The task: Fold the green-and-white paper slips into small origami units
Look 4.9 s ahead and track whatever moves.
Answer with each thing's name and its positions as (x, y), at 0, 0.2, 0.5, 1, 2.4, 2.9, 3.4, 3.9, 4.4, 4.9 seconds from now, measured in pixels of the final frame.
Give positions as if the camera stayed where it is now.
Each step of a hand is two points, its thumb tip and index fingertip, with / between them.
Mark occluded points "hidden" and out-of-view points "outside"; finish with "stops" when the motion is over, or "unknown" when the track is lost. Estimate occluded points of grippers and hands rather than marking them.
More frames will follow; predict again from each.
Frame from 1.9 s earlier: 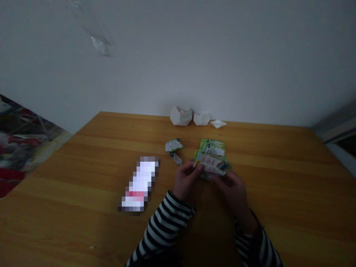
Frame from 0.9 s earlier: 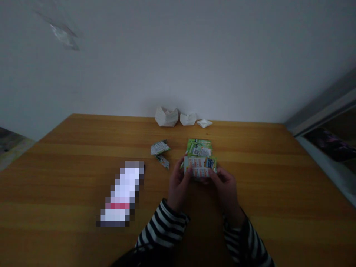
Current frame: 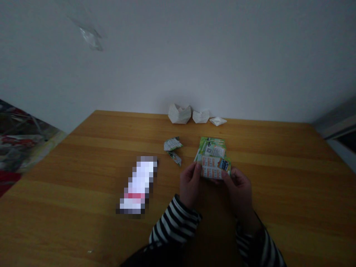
green-and-white printed paper slip: (215, 168) (215, 168) (214, 169) (214, 169) (212, 169) (211, 169) (215, 167) (212, 168) (203, 165) (208, 174)
left hand: (202, 164)/(207, 167) (201, 164)/(206, 165) (201, 164)/(206, 167) (201, 165)/(205, 168) (198, 165)/(202, 167) (214, 173)/(208, 167) (207, 168)/(211, 169) (211, 172)/(209, 172) (200, 163)/(197, 160) (204, 166)/(200, 156)
right hand: (222, 172)/(227, 181) (222, 172)/(225, 180) (221, 173)/(223, 180) (226, 170)/(228, 161) (216, 175)/(213, 170) (219, 173)/(219, 170) (223, 171)/(222, 169) (215, 174)/(215, 170) (211, 183)/(218, 157) (215, 183)/(213, 168)

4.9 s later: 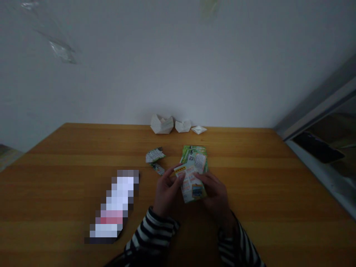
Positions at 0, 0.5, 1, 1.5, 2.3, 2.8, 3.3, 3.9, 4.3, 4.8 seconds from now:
green-and-white printed paper slip: (190, 182) (196, 178) stops
left hand: (185, 175)/(182, 166) (197, 193)/(197, 180) (192, 183)/(193, 177) (192, 180)/(189, 185) (189, 177)/(186, 181) (189, 177)/(185, 170) (187, 176)/(187, 173) (186, 177)/(185, 174) (188, 180)/(187, 172) (186, 176)/(185, 174)
right hand: (197, 191)/(194, 177) (206, 186)/(201, 182) (201, 184)/(201, 184) (202, 181)/(203, 187) (199, 181)/(199, 184) (200, 181)/(201, 188) (199, 181)/(201, 188) (199, 180)/(200, 189) (201, 180)/(202, 188) (198, 182)/(200, 189)

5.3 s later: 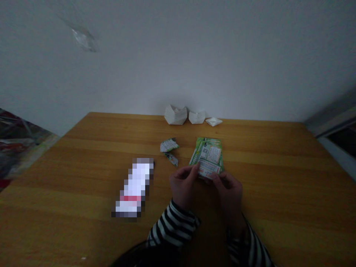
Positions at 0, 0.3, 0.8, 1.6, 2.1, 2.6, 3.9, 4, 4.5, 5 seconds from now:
green-and-white printed paper slip: (209, 170) (214, 181) (211, 183) (213, 182) (213, 182) (215, 182) (208, 187) (208, 187) (206, 186) (206, 185)
left hand: (199, 166)/(199, 167) (211, 174)/(209, 178) (209, 174)/(208, 176) (208, 173)/(210, 180) (208, 174)/(209, 179) (213, 175)/(210, 186) (210, 176)/(210, 184) (210, 175)/(210, 184) (209, 175)/(209, 183) (212, 176)/(204, 171)
right hand: (213, 174)/(214, 181) (219, 172)/(215, 169) (214, 175)/(207, 174) (219, 174)/(213, 178) (219, 174)/(213, 179) (224, 176)/(217, 177) (217, 180)/(211, 172) (218, 182)/(212, 172) (218, 184)/(211, 170) (215, 190)/(207, 173)

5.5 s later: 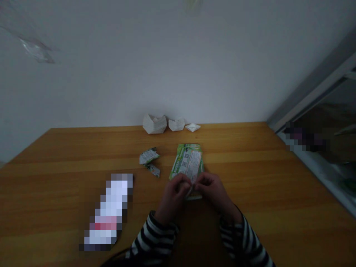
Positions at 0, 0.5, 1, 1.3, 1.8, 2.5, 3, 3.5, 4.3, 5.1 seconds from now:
green-and-white printed paper slip: (192, 191) (192, 186) (187, 178) (185, 178) (185, 182) (186, 183) (187, 183) (189, 185) (188, 186) (190, 178)
left hand: (191, 184)/(190, 188) (193, 183)/(191, 184) (191, 181)/(187, 184) (192, 183)/(192, 180) (187, 178)/(184, 184) (186, 178)/(183, 181) (186, 177)/(177, 167) (187, 178)/(185, 174) (184, 179)/(182, 183) (187, 180)/(186, 165)
right hand: (192, 188)/(197, 187) (196, 180)/(197, 181) (194, 180)/(193, 175) (195, 181)/(192, 179) (192, 181)/(192, 175) (193, 179)/(191, 180) (194, 179)/(193, 180) (193, 181)/(194, 183) (180, 187)/(178, 186) (194, 189)/(188, 183)

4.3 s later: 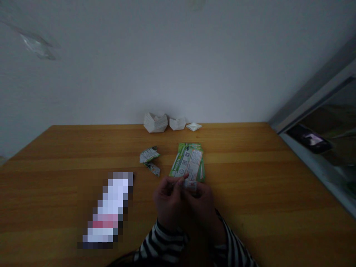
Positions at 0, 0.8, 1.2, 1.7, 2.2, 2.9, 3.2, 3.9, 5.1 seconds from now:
green-and-white printed paper slip: (188, 185) (191, 177) (188, 179) (190, 180) (191, 181) (191, 179) (191, 179) (192, 180) (194, 180)
left hand: (184, 179)/(182, 183) (187, 179)/(186, 164) (180, 172)/(189, 167) (186, 176)/(193, 170) (185, 175)/(195, 169) (183, 175)/(193, 167) (178, 175)/(191, 167) (185, 177)/(193, 169) (184, 175)/(190, 171)
right hand: (180, 187)/(178, 186) (194, 189)/(188, 183) (185, 192)/(181, 186) (193, 180)/(193, 184) (192, 181)/(192, 185) (195, 179)/(196, 183) (195, 179)/(196, 183) (195, 181)/(196, 185) (192, 182)/(199, 168)

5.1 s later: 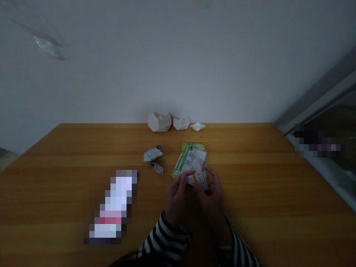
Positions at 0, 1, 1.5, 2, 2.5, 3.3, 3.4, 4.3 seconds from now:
green-and-white printed paper slip: (197, 180) (183, 180) (187, 187) (196, 181) (194, 182) (197, 179) stops
left hand: (188, 175)/(194, 171) (181, 172)/(177, 165) (193, 179)/(188, 175) (193, 182)/(196, 180) (189, 184)/(191, 183) (196, 179)/(190, 184) (196, 179)/(187, 177) (190, 181)/(192, 180)
right hand: (196, 182)/(203, 169) (194, 193)/(188, 172) (191, 192)/(186, 187) (198, 182)/(198, 182) (199, 184)/(199, 182) (200, 177)/(203, 181) (201, 177)/(205, 175) (200, 180)/(200, 183)

